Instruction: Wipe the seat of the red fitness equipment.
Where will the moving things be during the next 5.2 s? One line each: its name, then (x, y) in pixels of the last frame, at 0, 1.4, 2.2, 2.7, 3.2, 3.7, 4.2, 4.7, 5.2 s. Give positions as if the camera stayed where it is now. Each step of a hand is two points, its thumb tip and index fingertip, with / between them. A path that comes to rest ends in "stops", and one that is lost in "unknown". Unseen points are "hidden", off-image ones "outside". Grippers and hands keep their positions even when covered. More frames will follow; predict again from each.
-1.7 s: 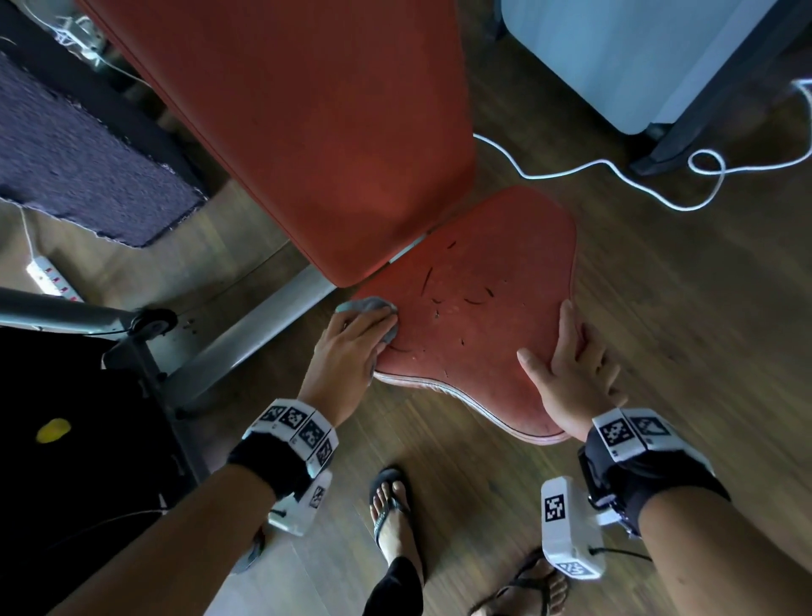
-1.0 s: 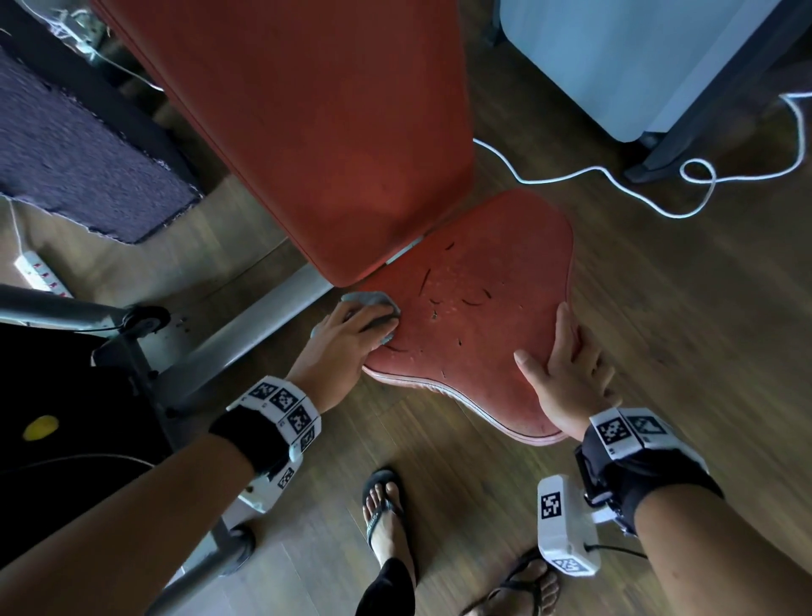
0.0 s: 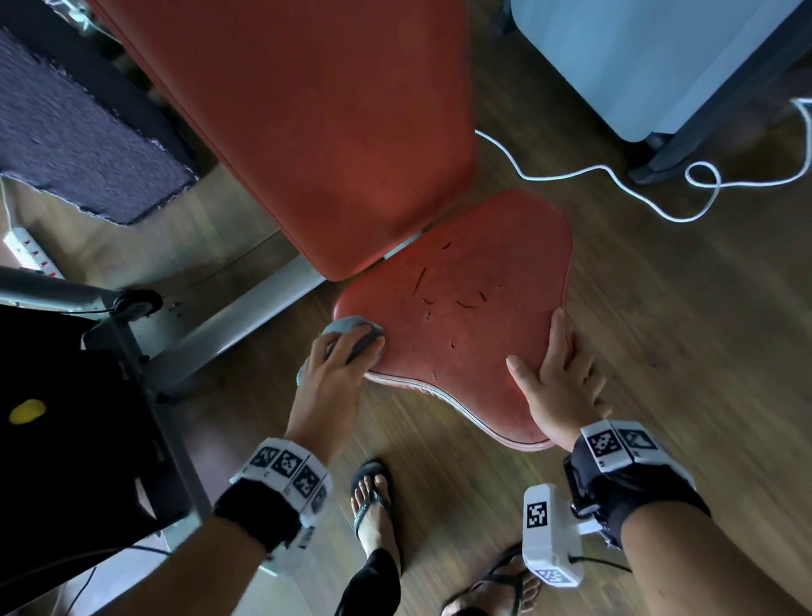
grey cleaning cloth: (348, 337) (386, 307) (392, 297) (399, 309) (397, 316) (411, 325) (426, 316) (441, 314) (462, 314)
left hand: (356, 381)/(377, 341) (414, 318)/(414, 290) (408, 313)/(413, 284) (427, 322)/(431, 299) (420, 335)/(428, 306) (438, 355)/(447, 318) (451, 331)/(460, 301) (461, 329)/(473, 298) (482, 330)/(492, 300)

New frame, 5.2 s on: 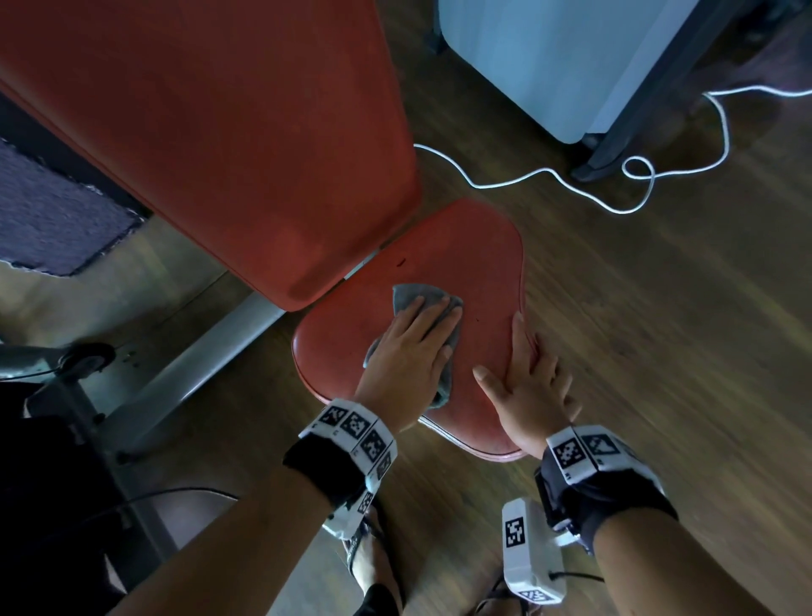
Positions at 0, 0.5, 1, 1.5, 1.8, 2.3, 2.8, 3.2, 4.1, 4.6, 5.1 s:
grey cleaning cloth: (422, 330) (415, 302) (381, 323) (389, 328) (392, 305) (379, 326) (479, 279) (498, 250) (375, 302) (313, 354) (454, 255)
left hand: (444, 344)/(451, 311) (433, 309)/(436, 278) (408, 320)/(405, 281) (417, 333)/(410, 292) (419, 308)/(412, 272) (412, 332)/(402, 287) (497, 314)/(514, 269) (517, 263)/(536, 229) (401, 256)/(398, 241) (331, 316)/(329, 296) (473, 237)/(463, 191)

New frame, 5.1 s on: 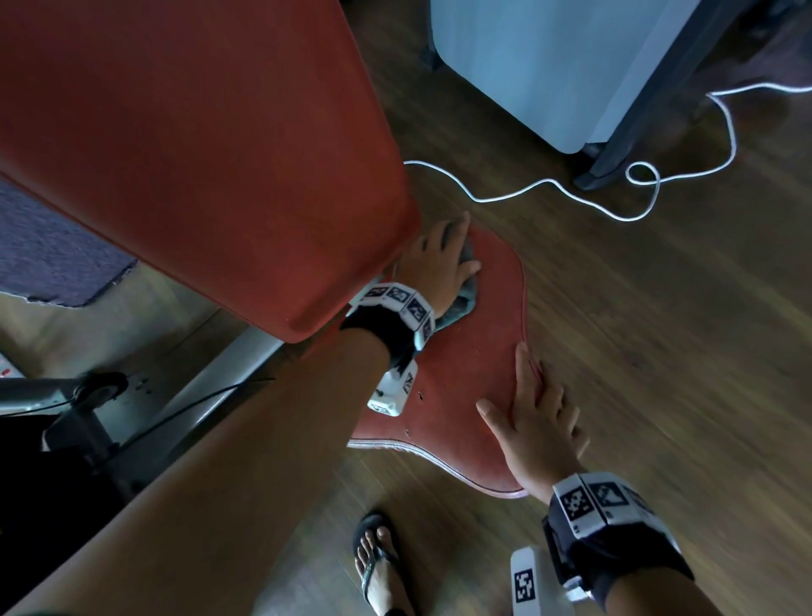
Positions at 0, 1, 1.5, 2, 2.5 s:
grey cleaning cloth: (454, 282) (408, 360) (472, 402) (452, 407) (464, 437)
left hand: (473, 263)/(461, 218) (414, 363)/(391, 313) (481, 400)/(463, 339) (379, 414)/(378, 367) (378, 416)/(385, 376)
right hand: (481, 396)/(527, 344) (494, 423)/(527, 348) (523, 397)/(544, 345) (449, 470)/(459, 394) (517, 380)/(510, 368)

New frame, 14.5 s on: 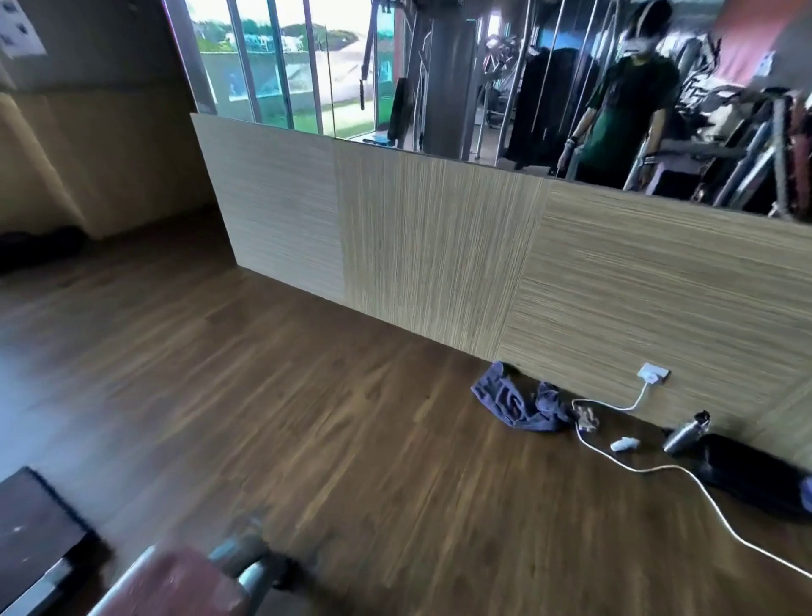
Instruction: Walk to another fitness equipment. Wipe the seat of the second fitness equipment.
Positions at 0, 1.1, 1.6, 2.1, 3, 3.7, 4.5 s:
grey cleaning cloth: hidden hidden hidden hidden (202, 595) outside outside

